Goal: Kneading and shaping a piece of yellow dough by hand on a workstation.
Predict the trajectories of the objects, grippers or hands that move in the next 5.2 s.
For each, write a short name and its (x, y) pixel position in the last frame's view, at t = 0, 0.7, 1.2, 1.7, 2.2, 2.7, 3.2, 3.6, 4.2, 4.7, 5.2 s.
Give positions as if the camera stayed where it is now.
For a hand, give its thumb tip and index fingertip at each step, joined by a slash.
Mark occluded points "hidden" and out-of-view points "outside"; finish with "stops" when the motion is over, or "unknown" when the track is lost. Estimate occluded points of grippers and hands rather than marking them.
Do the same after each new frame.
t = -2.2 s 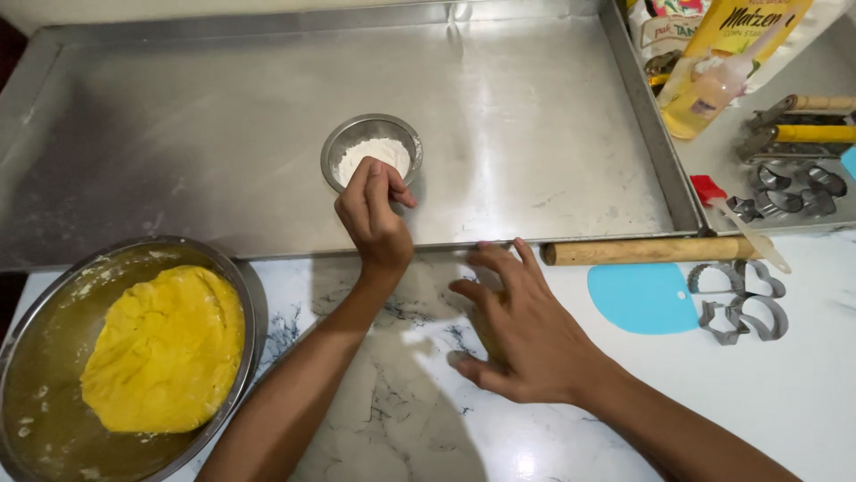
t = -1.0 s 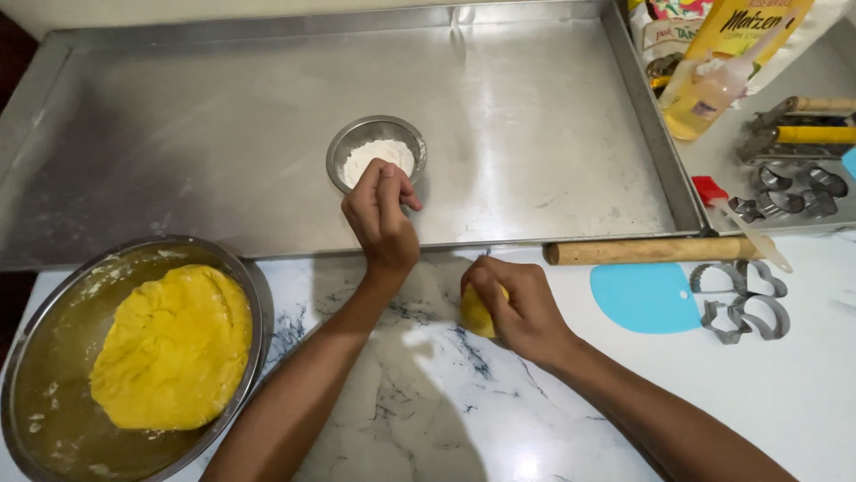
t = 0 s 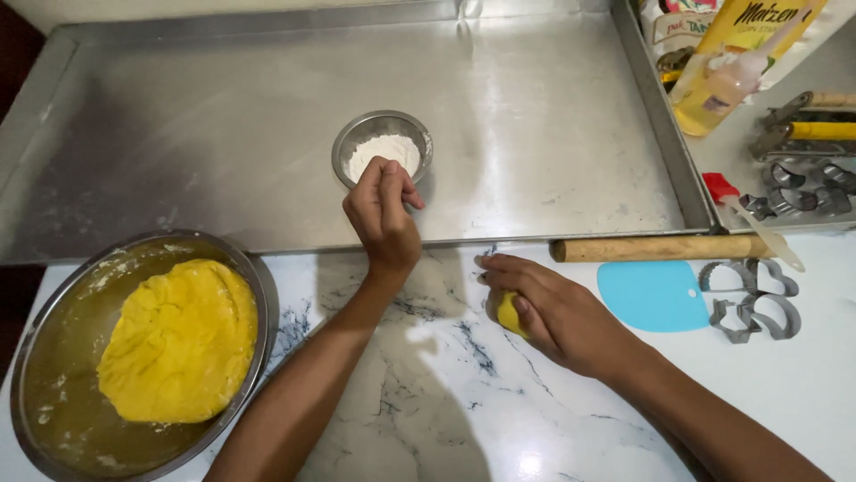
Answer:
small piece of yellow dough: (515, 313) (517, 303) (498, 322) (507, 320) (515, 317) (522, 315) (502, 323) (505, 320) (506, 322) (507, 325) (497, 304)
left hand: (389, 164)/(407, 194) (403, 163)/(413, 196) (405, 162)/(413, 195) (407, 163)/(415, 195) (404, 163)/(416, 193) (409, 164)/(417, 195) (405, 164)/(413, 196) (406, 163)/(414, 197) (413, 164)/(419, 198) stops
right hand: (513, 300)/(488, 277) (478, 318)/(497, 305) (472, 303)/(466, 294) (443, 359)/(444, 270) (461, 332)/(470, 304) (480, 307)/(506, 316) (496, 290)/(479, 291) (492, 315)/(499, 251) (458, 329)/(466, 290) (499, 284)/(506, 308) (455, 321)/(463, 293)

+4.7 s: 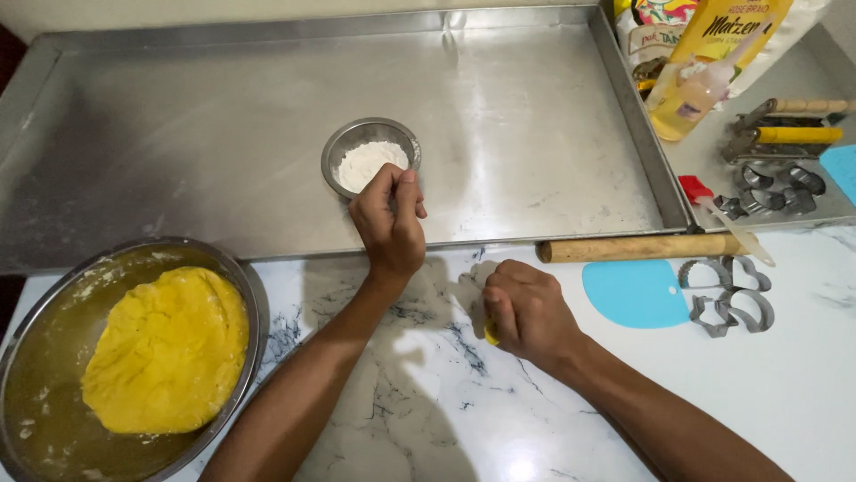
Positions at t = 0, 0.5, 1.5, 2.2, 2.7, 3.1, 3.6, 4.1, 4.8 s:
small piece of yellow dough: (498, 324) (488, 304) hidden (497, 310) (499, 318) (494, 313) (541, 309) (523, 288) (509, 281)
left hand: (407, 170)/(414, 201) (407, 169)/(412, 202) (403, 170)/(408, 202) (409, 169)/(411, 202) (408, 167)/(412, 201) (432, 175)/(431, 206) (508, 230)/(497, 236) (504, 237)/(536, 253) (472, 230)/(520, 261)
right hand: (489, 284)/(497, 308) (447, 321)/(454, 294) (450, 320)/(464, 307) (470, 312)/(469, 282) (469, 323)/(468, 270) (461, 328)/(470, 283) (555, 275)/(529, 298) (557, 302)/(511, 226) (488, 309)/(508, 240)

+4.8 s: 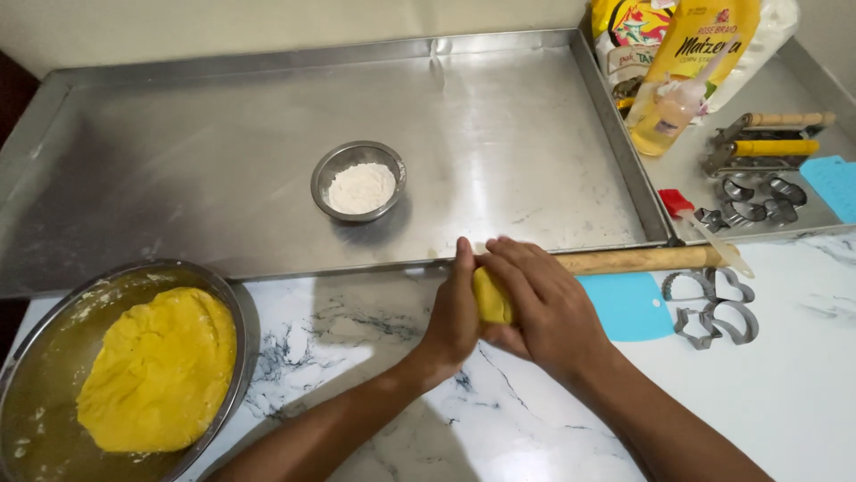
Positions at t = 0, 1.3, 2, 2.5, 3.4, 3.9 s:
small piece of yellow dough: (492, 296) (530, 312) (507, 271) (508, 298) (501, 310) (499, 296)
left hand: (457, 247)/(505, 276) (550, 358)/(526, 282) (511, 290)/(496, 225) (532, 313)/(524, 243) (525, 316)/(518, 281) (525, 303)/(501, 261)
right hand: (469, 324)/(488, 256) (552, 263)/(535, 284) (524, 283)/(548, 233) (491, 332)/(501, 257) (507, 326)/(489, 287) (509, 308)/(488, 302)

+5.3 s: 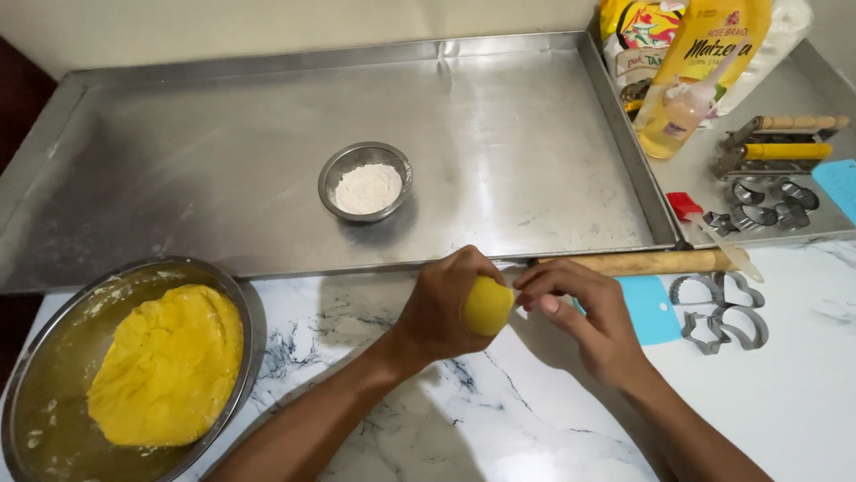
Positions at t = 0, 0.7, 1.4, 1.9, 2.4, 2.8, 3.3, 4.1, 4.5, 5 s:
small piece of yellow dough: (487, 305) (473, 273) (491, 293) (489, 303) (509, 298) (506, 291) (487, 320) (505, 339) (538, 332) (492, 304)
left hand: (506, 306)/(493, 276) (506, 274)/(493, 253) (495, 307)/(515, 249) (508, 302)/(490, 285) (513, 313)/(515, 250) (535, 343)/(519, 253) (457, 305)/(507, 302) (442, 251)/(516, 280) (463, 259)/(536, 277) (439, 247)/(499, 277)
right hand: (545, 302)/(529, 306) (517, 305)/(523, 306) (518, 304)/(525, 289) (522, 307)/(532, 277) (488, 326)/(513, 268) (523, 298)/(518, 264) (506, 316)/(495, 301) (469, 358)/(483, 293) (506, 315)/(531, 312) (497, 335)/(504, 277)

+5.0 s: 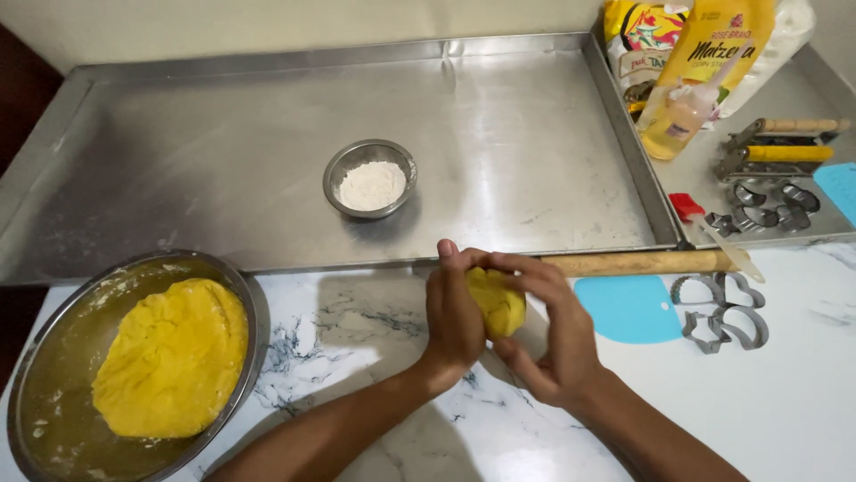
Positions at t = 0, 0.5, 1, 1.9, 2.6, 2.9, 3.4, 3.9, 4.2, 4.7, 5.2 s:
small piece of yellow dough: (495, 303) (518, 295) (522, 288) (508, 283) (511, 266) (514, 267) (509, 278) (511, 280) (520, 276) (517, 292) (526, 303)
left hand: (442, 245)/(502, 276) (486, 270)/(496, 248) (505, 266)/(516, 276) (506, 254)/(499, 277) (495, 240)/(491, 219) (573, 326)/(511, 209) (540, 310)/(520, 240) (494, 285)/(498, 257) (531, 304)/(520, 227) (495, 270)/(489, 267) (495, 283)/(500, 281)
right hand: (500, 333)/(507, 276) (540, 280)/(515, 272) (517, 273)/(528, 282) (507, 291)/(519, 261) (541, 266)/(524, 262) (532, 272)/(518, 255) (530, 294)/(526, 282) (492, 330)/(518, 247) (510, 310)/(532, 249) (513, 324)/(524, 246) (513, 324)/(528, 281)

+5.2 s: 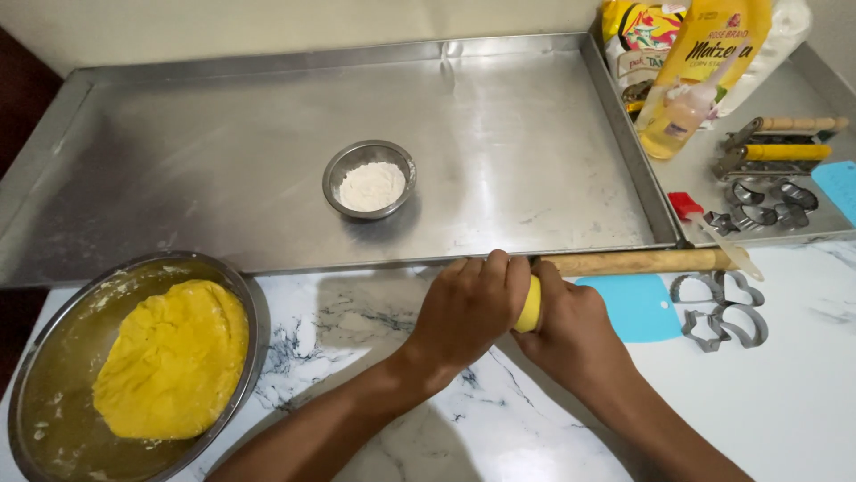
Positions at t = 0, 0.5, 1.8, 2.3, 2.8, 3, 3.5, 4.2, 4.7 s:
small piece of yellow dough: (527, 303) (536, 298) (517, 315) (513, 297) (486, 271) (494, 281) (506, 271) (491, 285) (484, 302)
left hand: (496, 282)/(501, 281) (522, 334)/(546, 255) (520, 403)/(546, 259) (545, 348)/(543, 257) (509, 284)/(493, 248) (513, 299)/(497, 255) (522, 314)/(502, 228) (446, 229)/(515, 238) (485, 246)/(496, 278)
right hand: (514, 323)/(528, 280) (538, 317)/(538, 285) (525, 310)/(554, 288) (534, 306)/(530, 287) (547, 278)/(551, 252) (517, 303)/(535, 246) (505, 304)/(522, 241) (500, 307)/(517, 263) (523, 318)/(534, 282)

